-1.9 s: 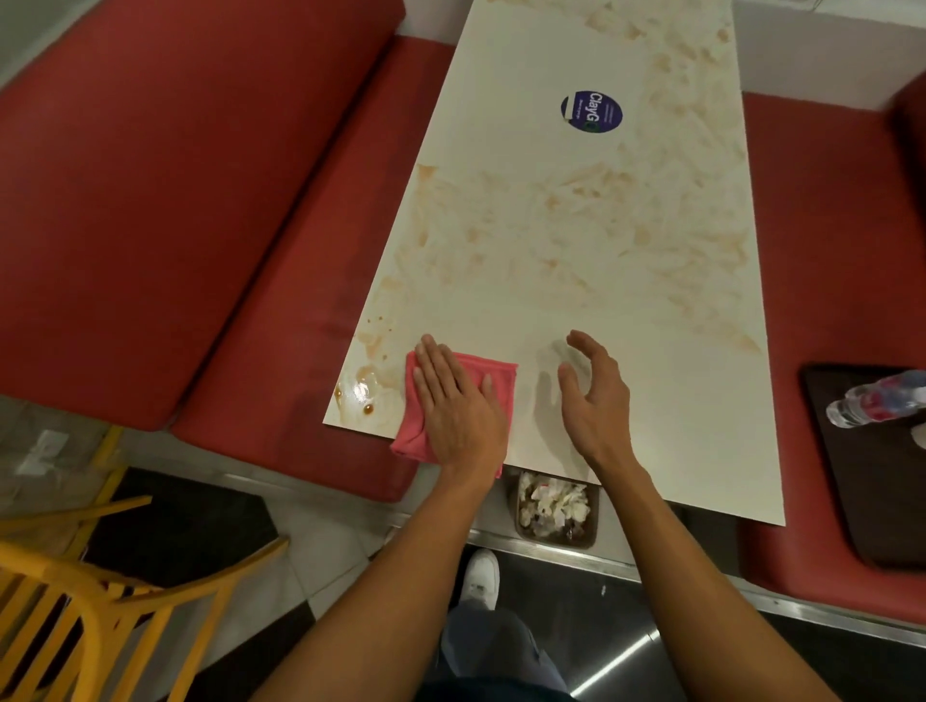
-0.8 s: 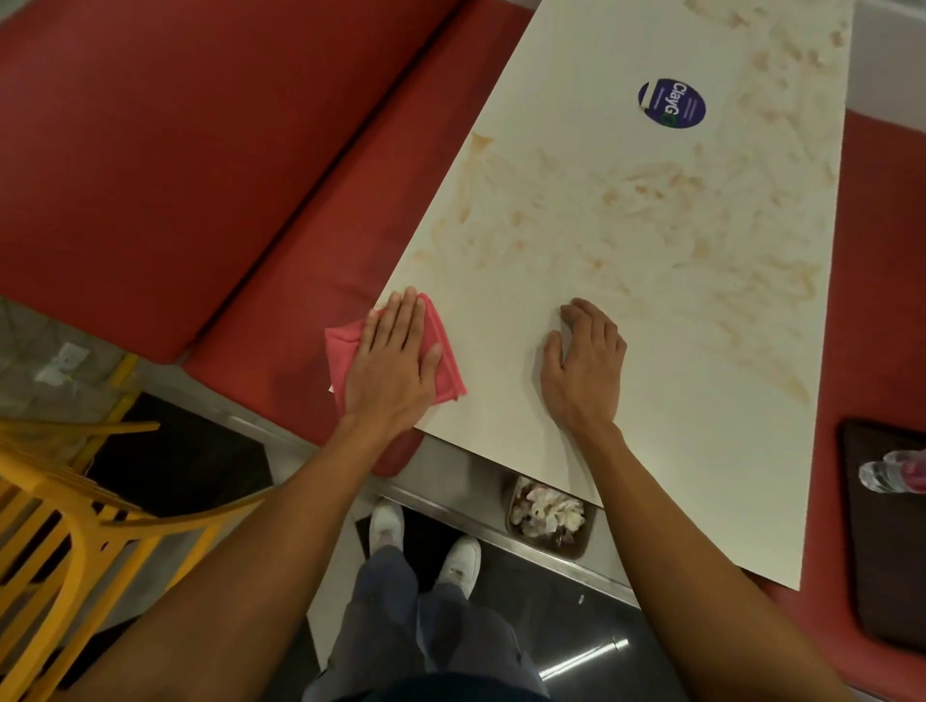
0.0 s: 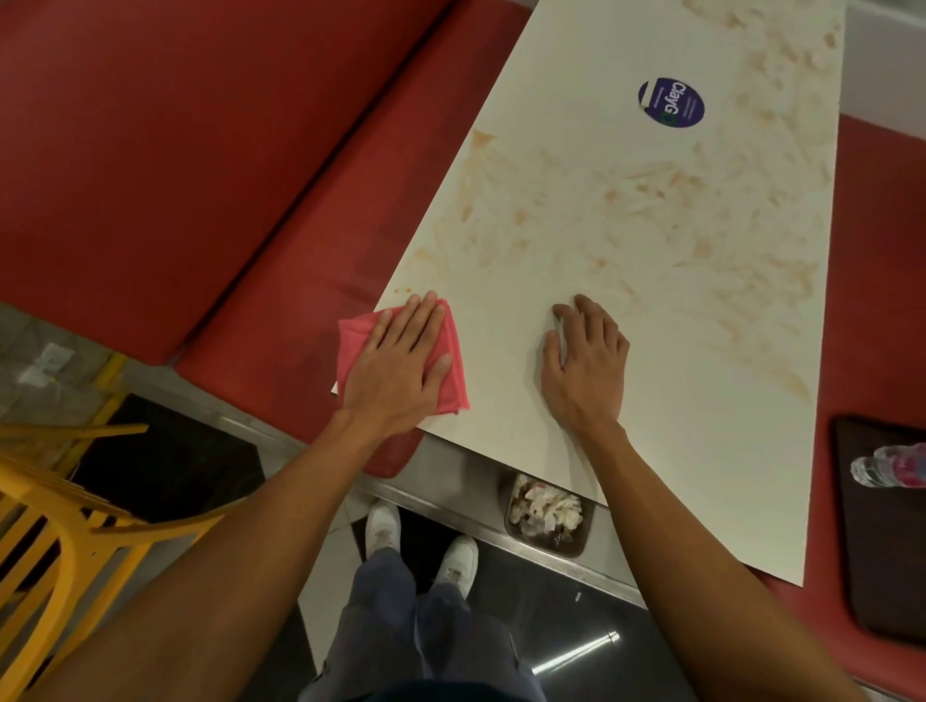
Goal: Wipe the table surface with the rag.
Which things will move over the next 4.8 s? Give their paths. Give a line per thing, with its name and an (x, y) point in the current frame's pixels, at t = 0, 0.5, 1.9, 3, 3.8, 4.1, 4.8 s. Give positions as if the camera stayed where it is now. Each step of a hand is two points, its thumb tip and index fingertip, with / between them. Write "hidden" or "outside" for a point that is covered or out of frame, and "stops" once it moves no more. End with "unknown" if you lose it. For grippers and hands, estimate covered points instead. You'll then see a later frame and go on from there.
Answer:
pink rag: (402, 360) (404, 370) (402, 341) (419, 289) (422, 277) (422, 282) (449, 230)
left hand: (443, 353)/(434, 301) (431, 360)/(396, 313) (441, 337)/(416, 291) (448, 280)/(420, 237) (449, 273)/(432, 228) (455, 287)/(447, 241) (468, 227)/(448, 186)

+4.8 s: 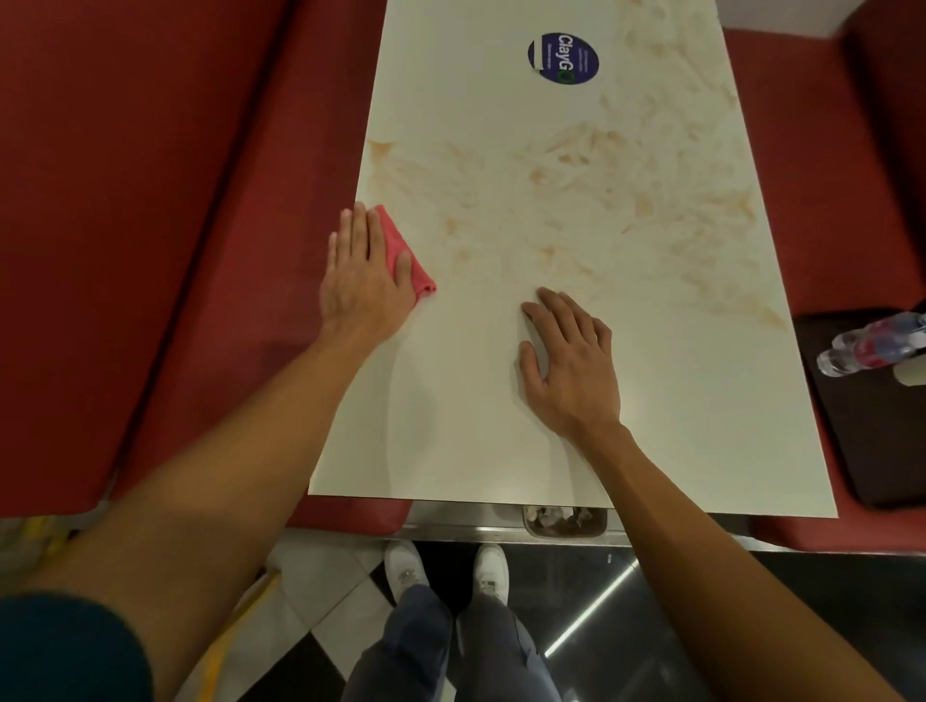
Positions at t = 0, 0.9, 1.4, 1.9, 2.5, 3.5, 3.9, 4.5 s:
pink rag: (379, 265) (379, 321) (377, 309) (379, 312) (381, 301) (392, 255) (397, 265) (417, 283)
left hand: (399, 256)/(361, 215) (410, 315)/(380, 267) (397, 308)/(375, 258) (406, 303)/(376, 259) (404, 294)/(398, 244) (427, 245)/(406, 200) (437, 253)/(419, 207) (455, 277)/(449, 230)
right hand: (531, 344)/(533, 307) (531, 343)/(535, 306) (553, 338)/(562, 301) (566, 330)/(572, 292) stops

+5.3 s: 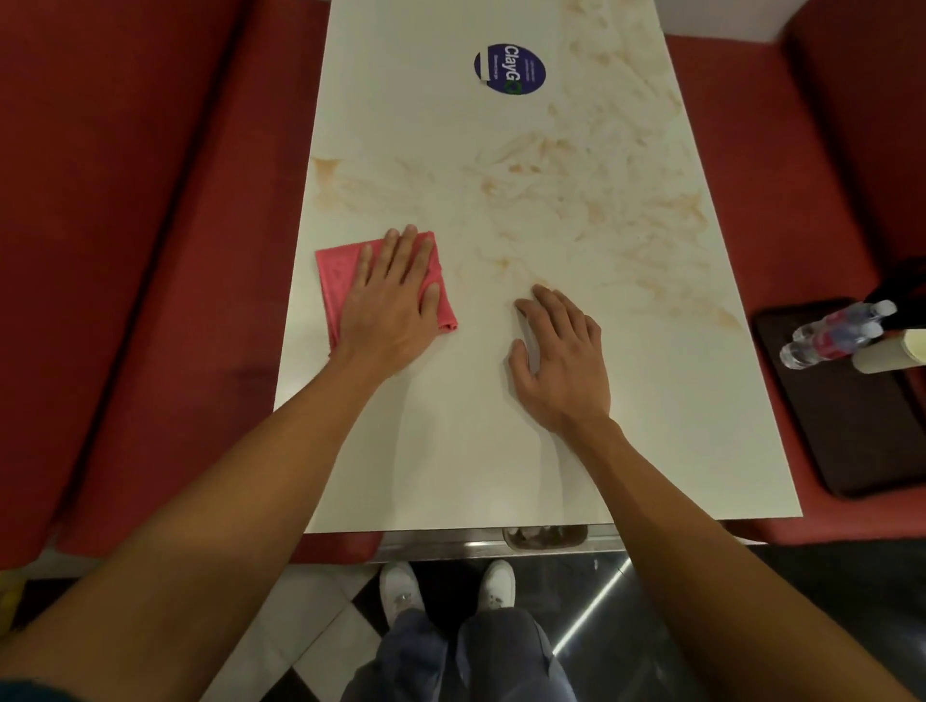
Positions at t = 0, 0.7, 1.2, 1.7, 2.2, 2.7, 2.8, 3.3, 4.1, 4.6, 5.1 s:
pink rag: (385, 291) (380, 307) (388, 291) (394, 272) (424, 273) (434, 302) (410, 301) (409, 281) (441, 330) (449, 340) (459, 339)
left hand: (428, 283)/(418, 237) (422, 294)/(400, 250) (430, 279)/(412, 233) (440, 257)/(421, 211) (469, 261)/(455, 216) (475, 297)/(471, 250) (451, 291)/(446, 244) (455, 269)/(439, 222) (484, 317)/(467, 268) (495, 326)/(469, 276) (504, 326)/(483, 275)
right hand: (520, 343)/(526, 303) (579, 301)/(582, 262) (576, 301)/(581, 263) (576, 299)/(582, 261) (575, 300)/(581, 262) (575, 300)/(581, 263) (575, 300)/(581, 262) (575, 300)/(582, 262) (579, 301)/(582, 264) (632, 292)/(629, 256) (629, 292)/(629, 257)

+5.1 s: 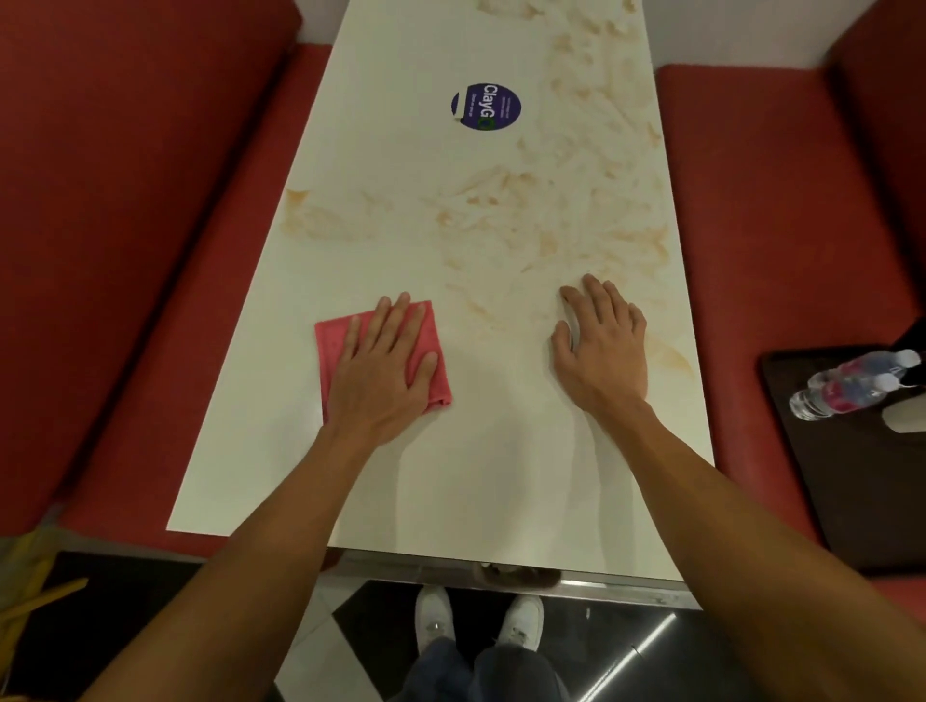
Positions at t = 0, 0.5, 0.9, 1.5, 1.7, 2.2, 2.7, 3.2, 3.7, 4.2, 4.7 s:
pink rag: (382, 362) (395, 312) (393, 303) (418, 314) (399, 325) (422, 324) (432, 334) (448, 353) (436, 353) (415, 316) (432, 288)
left hand: (427, 352)/(413, 301) (437, 301)/(424, 256) (437, 294)/(428, 250) (459, 309)/(459, 264) (440, 315)/(434, 271) (469, 314)/(451, 268) (480, 325)/(467, 276) (495, 350)/(488, 299) (478, 353)/(475, 302) (458, 311)/(452, 267) (478, 276)/(469, 234)
right hand: (566, 326)/(571, 290) (566, 325)/(570, 289) (563, 325)/(570, 289) (566, 325)/(571, 289) (567, 324)/(572, 288) (614, 314)/(617, 278) stops

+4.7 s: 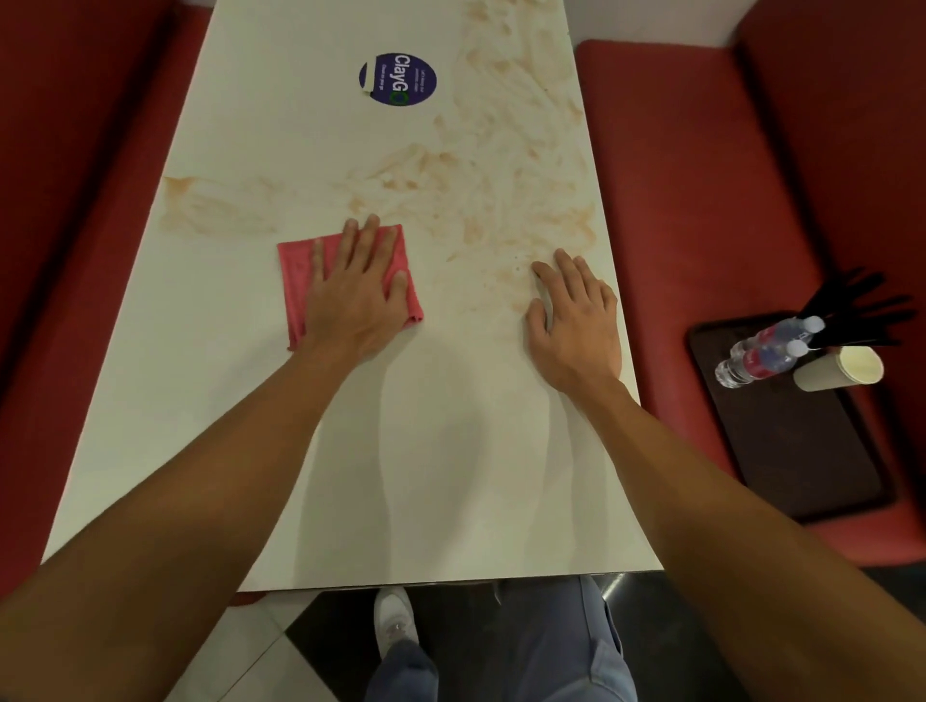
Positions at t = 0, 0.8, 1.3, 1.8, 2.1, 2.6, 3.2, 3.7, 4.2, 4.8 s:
pink rag: (347, 285) (361, 295) (388, 286) (397, 318) (422, 357) (416, 354) (429, 335) (444, 327) (409, 313) (444, 287)
left hand: (397, 270)/(384, 223) (408, 282)/(398, 236) (442, 271)/(427, 226) (448, 296)/(422, 250) (473, 347)/(457, 292) (465, 345)/(451, 292) (483, 321)/(463, 270) (492, 317)/(478, 267) (454, 304)/(446, 256) (494, 281)/(485, 233)
right hand: (541, 304)/(542, 264) (543, 303)/(543, 264) (544, 302)/(546, 265) (573, 293)/(570, 256) stops

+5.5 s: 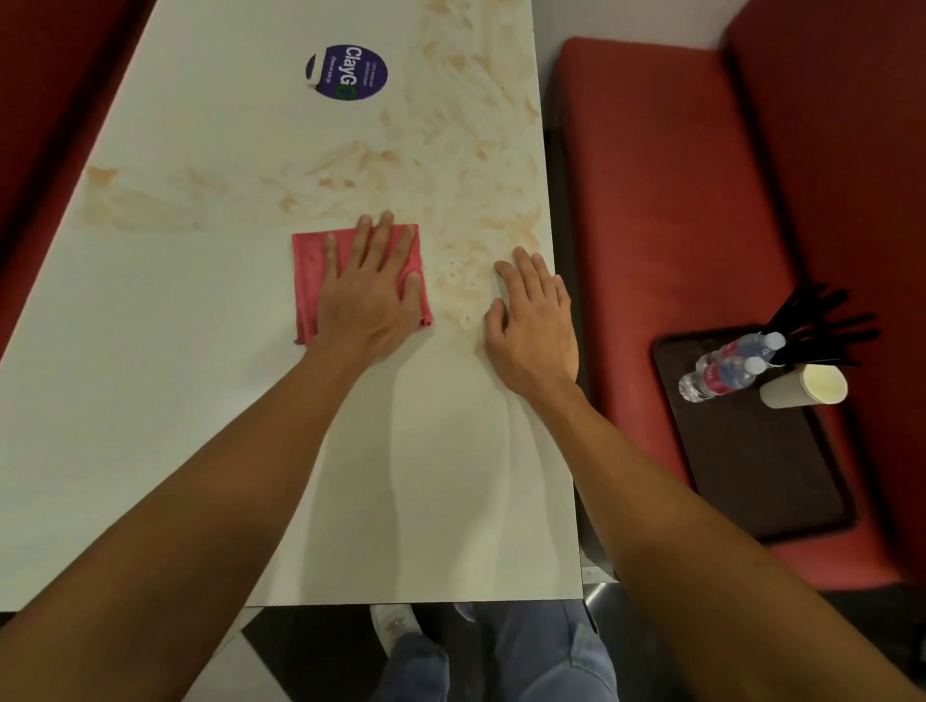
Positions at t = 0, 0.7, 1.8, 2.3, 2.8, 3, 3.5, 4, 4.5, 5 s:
pink rag: (360, 282) (350, 306) (370, 375) (376, 326) (399, 292) (376, 313) (388, 285) (421, 283) (421, 315) (429, 388)
left hand: (411, 272)/(402, 224) (398, 297)/(395, 247) (421, 374)/(421, 318) (424, 315)/(413, 263) (453, 285)/(441, 236) (425, 308)/(422, 259) (438, 279)/(433, 231) (477, 282)/(471, 234) (473, 310)/(465, 258) (443, 398)/(442, 340)
right hand: (502, 302)/(504, 263) (504, 301)/(505, 262) (510, 301)/(519, 268) (515, 295)/(520, 267) (515, 297)/(520, 266) (513, 300)/(519, 267) (513, 293)/(520, 267) (516, 289)/(522, 266) (524, 285)/(519, 271) (536, 344)/(535, 314)

